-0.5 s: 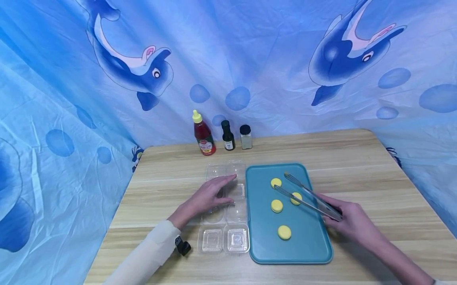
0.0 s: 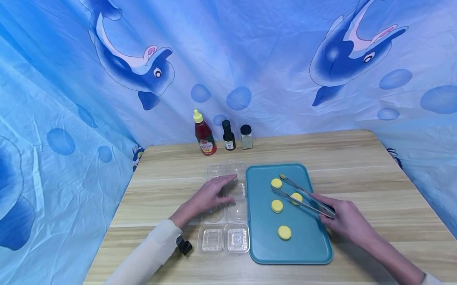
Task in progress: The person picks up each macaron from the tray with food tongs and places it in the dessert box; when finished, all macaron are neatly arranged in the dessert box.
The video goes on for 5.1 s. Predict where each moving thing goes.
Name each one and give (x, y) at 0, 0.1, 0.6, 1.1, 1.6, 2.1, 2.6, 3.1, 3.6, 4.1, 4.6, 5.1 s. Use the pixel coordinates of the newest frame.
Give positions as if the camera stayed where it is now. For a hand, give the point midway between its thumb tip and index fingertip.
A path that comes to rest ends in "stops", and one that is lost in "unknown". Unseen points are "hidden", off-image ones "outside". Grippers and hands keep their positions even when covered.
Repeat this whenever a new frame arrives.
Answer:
metal food tongs: (303, 197) (303, 197) (302, 197) (300, 195) (284, 190) (266, 194) (261, 193) (261, 194) (269, 189) (283, 190) (300, 201) (310, 207)
yellow macaron: (276, 184) (276, 184) (276, 183) (274, 182) (256, 181) (239, 188) stops
left hand: (232, 189) (232, 189) (232, 190) (232, 189) (232, 189) (232, 189) (232, 189) (232, 189) (232, 189) (232, 189) (220, 185) (208, 188)
right hand: (314, 207) (313, 207) (311, 205) (310, 202) (293, 199) (275, 201) (270, 200) (268, 199) (277, 196) (294, 197) (309, 207) (321, 214)

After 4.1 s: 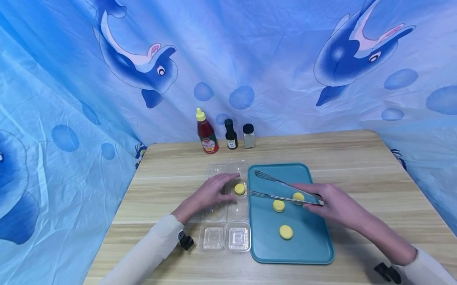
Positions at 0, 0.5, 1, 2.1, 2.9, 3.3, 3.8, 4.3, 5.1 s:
metal food tongs: (286, 190) (302, 201) (312, 207) (312, 212) (312, 212) (309, 205) (295, 192) (267, 187) (243, 186)
yellow macaron: (278, 206) (278, 206) (278, 206) (278, 206) (278, 206) (274, 200) (260, 188) (235, 185) (218, 187)
left hand: (234, 188) (222, 184) (210, 187) stops
right hand: (296, 197) (312, 208) (323, 215) (324, 220) (325, 219) (320, 213) (306, 199) (275, 192) (250, 189)

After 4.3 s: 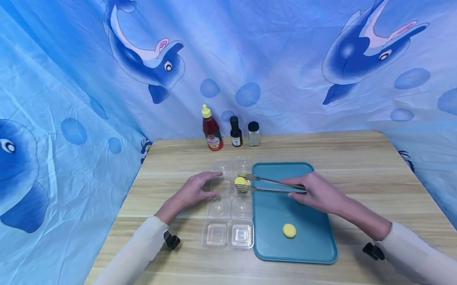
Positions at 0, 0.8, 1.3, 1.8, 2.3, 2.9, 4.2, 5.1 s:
metal food tongs: (271, 184) (247, 183) (246, 183) (250, 182) (278, 188) (319, 200) (334, 207) (329, 205)
yellow macaron: (240, 182) (222, 184) stops
left hand: (217, 186) (216, 186) (216, 186) (217, 186) (217, 186) (223, 195) (236, 236) (236, 237)
right hand: (280, 190) (254, 187) (252, 186) (256, 185) (287, 193) (329, 207) (346, 217) (340, 215)

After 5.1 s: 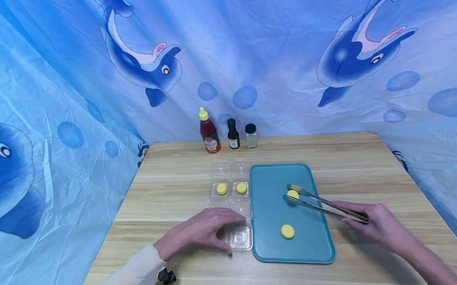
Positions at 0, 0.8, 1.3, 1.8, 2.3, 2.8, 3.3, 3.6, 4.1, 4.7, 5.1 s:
metal food tongs: (326, 205) (302, 215) (285, 230) (274, 236) (271, 234) (271, 234) (281, 231) (293, 227) (312, 226) (317, 229) (319, 228)
yellow macaron: (293, 196) (269, 210) (252, 230) (244, 236) stops
right hand: (336, 214) (312, 223) (294, 236) (282, 240) (279, 239) (280, 238) (290, 236) (303, 232) (320, 231) (327, 235) (331, 234)

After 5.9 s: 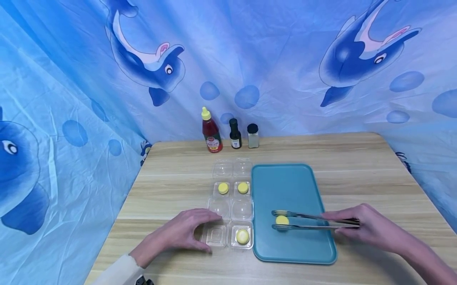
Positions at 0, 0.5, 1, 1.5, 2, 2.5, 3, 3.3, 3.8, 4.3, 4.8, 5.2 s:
metal food tongs: (316, 222) (287, 220) (290, 225) (297, 229) (298, 228) (299, 223) (297, 227) (295, 228) (298, 227) (285, 221) (255, 223) (246, 226)
yellow macaron: (282, 222) (261, 234) (261, 234) (261, 234) (261, 233) (261, 227) (260, 230) (260, 232) (261, 231) (247, 228) (221, 234) (215, 236)
right hand: (326, 227) (297, 225) (299, 228) (308, 231) (309, 231) (311, 227) (308, 229) (306, 231) (309, 229) (296, 223) (266, 225) (255, 227)

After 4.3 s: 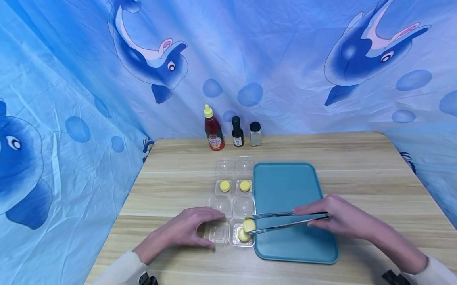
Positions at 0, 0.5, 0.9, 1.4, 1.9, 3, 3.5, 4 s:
metal food tongs: (287, 220) (256, 222) (248, 225) (246, 223) (247, 222) (310, 186) (350, 184) (353, 189)
yellow macaron: (249, 226) (223, 232) (216, 234) (215, 232) (218, 231) stops
right hand: (298, 222) (268, 224) (257, 226) (254, 225) (255, 224) (319, 198) (358, 197) (362, 200)

